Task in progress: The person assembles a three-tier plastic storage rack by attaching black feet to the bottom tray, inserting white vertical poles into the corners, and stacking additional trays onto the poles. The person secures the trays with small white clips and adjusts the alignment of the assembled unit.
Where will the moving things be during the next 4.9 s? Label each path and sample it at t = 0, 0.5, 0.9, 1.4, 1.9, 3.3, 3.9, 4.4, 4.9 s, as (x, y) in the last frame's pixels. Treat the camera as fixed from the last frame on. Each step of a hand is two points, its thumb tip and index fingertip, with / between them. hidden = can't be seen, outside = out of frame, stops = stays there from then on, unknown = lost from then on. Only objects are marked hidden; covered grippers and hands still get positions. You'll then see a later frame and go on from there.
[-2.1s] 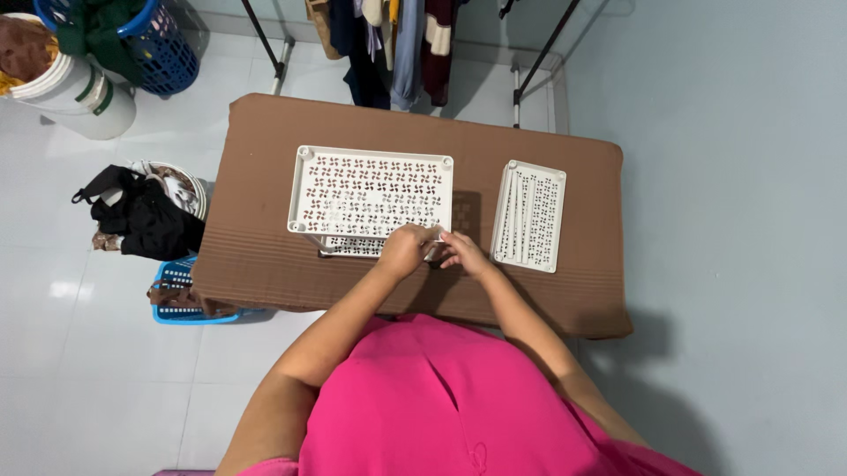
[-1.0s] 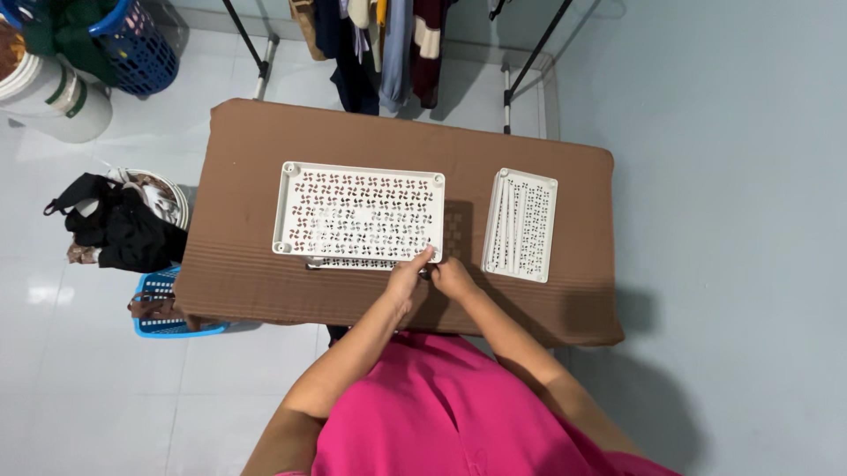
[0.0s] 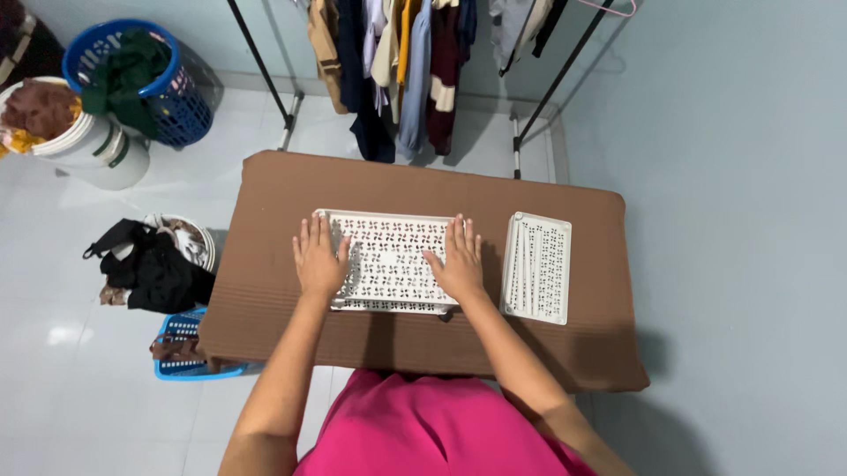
white plastic pole: (536, 265) (536, 265) (536, 265) (536, 265) (544, 262) (513, 174) (483, 198) stops
left hand: (346, 236)/(323, 216) (353, 235)/(324, 206) (385, 238)/(371, 211) (472, 282)/(469, 254) (468, 287)/(464, 254) (478, 276)/(470, 251) (475, 248)/(456, 223) (487, 198)/(484, 190) (482, 196)/(476, 207)
right hand: (423, 250)/(452, 217) (431, 246)/(453, 218) (502, 262)/(506, 257) (523, 293)/(530, 291) (531, 296)/(543, 288) (474, 210)/(482, 197) (465, 223)/(471, 215) (506, 231)/(508, 216) (523, 283)/(530, 281)

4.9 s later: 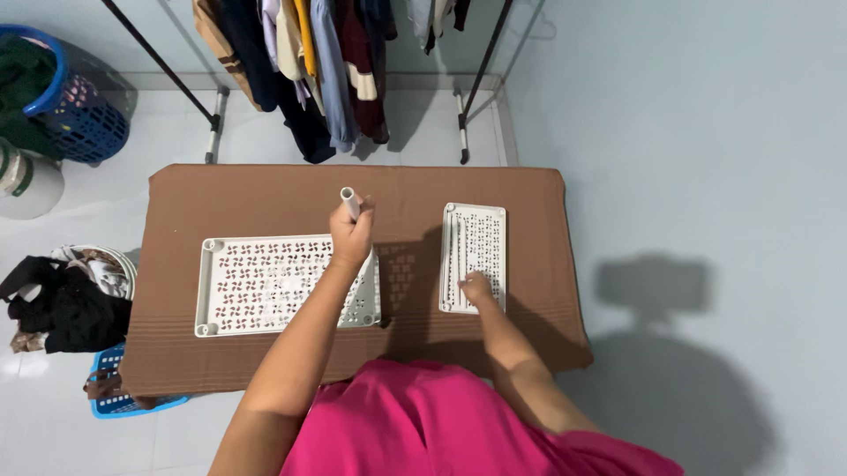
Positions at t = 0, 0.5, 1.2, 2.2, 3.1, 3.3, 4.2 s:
white wheeled rack with two perforated trays: (286, 284) (286, 284) (286, 284) (308, 283) (313, 284) (313, 283) (288, 278)
white plastic pole: (356, 213) (358, 213) (365, 209) (340, 149) stops
white plastic pole: (462, 257) (465, 252) (466, 214) (243, 204) (176, 226) (170, 224) (150, 219)
white plastic pole: (454, 258) (454, 258) hidden hidden hidden hidden (437, 255)
left hand: (370, 204)/(365, 215) (371, 198)/(364, 222) (386, 212)/(377, 217) (226, 282)/(209, 265) (230, 262)/(223, 246) (228, 261)/(221, 246) (351, 322)/(365, 278)
right hand: (453, 278)/(463, 274) (451, 285)/(466, 285) (453, 248)/(460, 237) (227, 229)/(230, 217) (202, 245)/(211, 234) (200, 245)/(210, 236) (433, 229)/(433, 224)

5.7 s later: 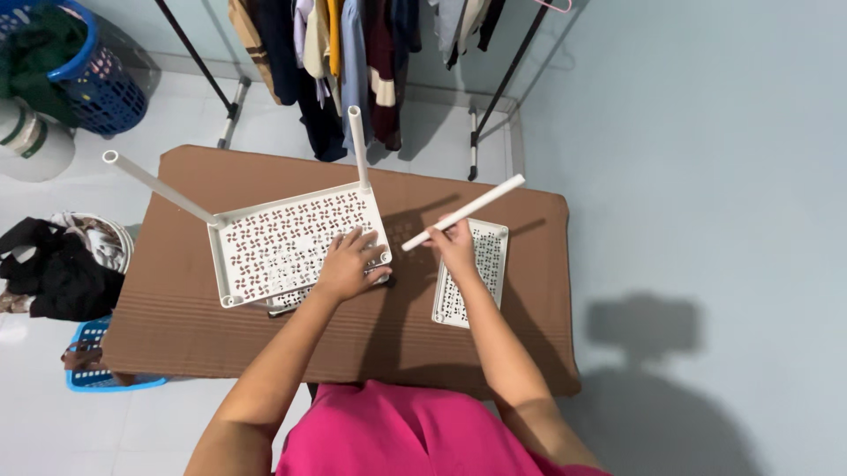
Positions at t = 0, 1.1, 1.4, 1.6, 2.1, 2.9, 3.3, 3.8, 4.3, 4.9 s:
white plastic pole: (463, 213) (400, 233) (400, 222) (398, 224) (396, 243) (388, 236) stops
white plastic pole: hidden hidden hidden hidden hidden (448, 283) (448, 283) (448, 283) (456, 272) (471, 264)
left hand: (387, 275)/(382, 252) (355, 278)/(355, 272) (355, 275)/(355, 271) (354, 272)/(355, 268) (387, 275)/(385, 262) (374, 278)/(379, 265) (328, 293)/(312, 272) (322, 299)/(302, 280) (328, 296)/(307, 278) (327, 293)/(309, 276)
right hand: (433, 232)/(442, 221) (381, 255)/(387, 243) (381, 248)/(389, 240) (375, 245)/(383, 236) (383, 225)/(390, 245) (405, 255)/(407, 241) (466, 277)/(465, 275) (439, 299)/(452, 291) (436, 297)/(439, 301) (444, 294)/(450, 283)

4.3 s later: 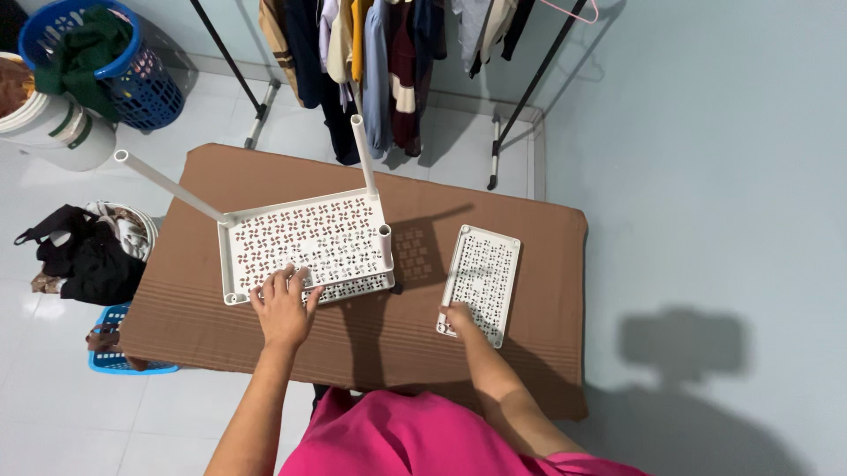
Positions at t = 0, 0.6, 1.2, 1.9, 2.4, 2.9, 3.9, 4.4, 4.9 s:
white wheeled rack with two perforated trays: (306, 249) (305, 247) (283, 247) (272, 241) (248, 247) (250, 245) (293, 232) (286, 234) (304, 225)
white plastic pole: (453, 278) (467, 271) (331, 324) (248, 227) (177, 253) (165, 265) (191, 260) (181, 255) (169, 263)
left hand: (321, 290)/(303, 271) (321, 287)/(305, 269) (222, 291)/(210, 270) (207, 285)/(206, 269) (142, 249)/(175, 227) (150, 246)/(181, 265) (256, 287)/(256, 275) (248, 283)/(248, 270) (271, 301)/(247, 281)
right hand: (432, 300)/(434, 305) (438, 299)/(445, 287) (310, 296)/(306, 294) (234, 259)/(241, 245) (235, 277)/(233, 268) (229, 283)/(229, 276) (199, 253)/(209, 272) (194, 254)/(209, 262) (387, 283)/(397, 275)

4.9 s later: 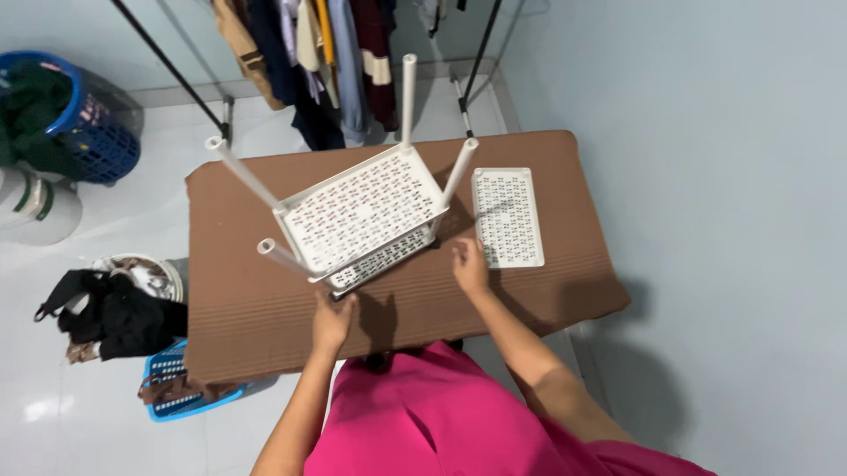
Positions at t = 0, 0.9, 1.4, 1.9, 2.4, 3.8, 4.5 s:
white perforated tray: (508, 218) (505, 233) (519, 201) (537, 171) (495, 157) (333, 134) (328, 134)
left hand: (351, 295)/(318, 285) (455, 284)/(447, 284) (470, 271)/(463, 269) (529, 191)/(521, 174) (477, 172)/(453, 141) (179, 153)/(184, 153) (173, 148)/(176, 148)
right hand: (453, 247)/(459, 237) (524, 270)/(516, 273) (557, 236)/(554, 236) (573, 201)/(559, 203) (594, 138)/(565, 131) (388, 45)/(382, 42) (383, 50)/(380, 46)

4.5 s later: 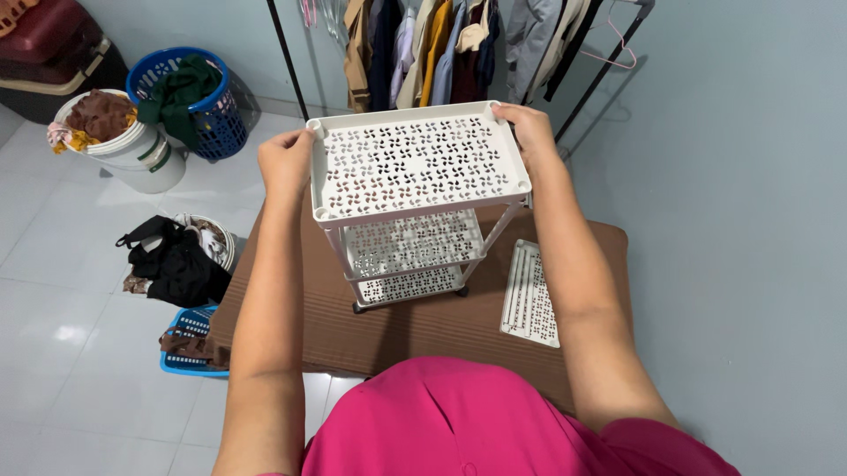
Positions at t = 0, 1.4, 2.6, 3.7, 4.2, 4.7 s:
white perforated tray: (417, 164) (419, 131) (417, 163) (428, 171) stops
left hand: (308, 131)/(308, 133) (313, 117)/(317, 122) (310, 135)/(314, 132) (546, 203)/(554, 188) (554, 202)/(560, 193) (552, 206)/(554, 199)
right hand: (495, 108)/(492, 105) (497, 101)/(494, 104) (495, 107)/(490, 102) (529, 211)/(519, 204) stops

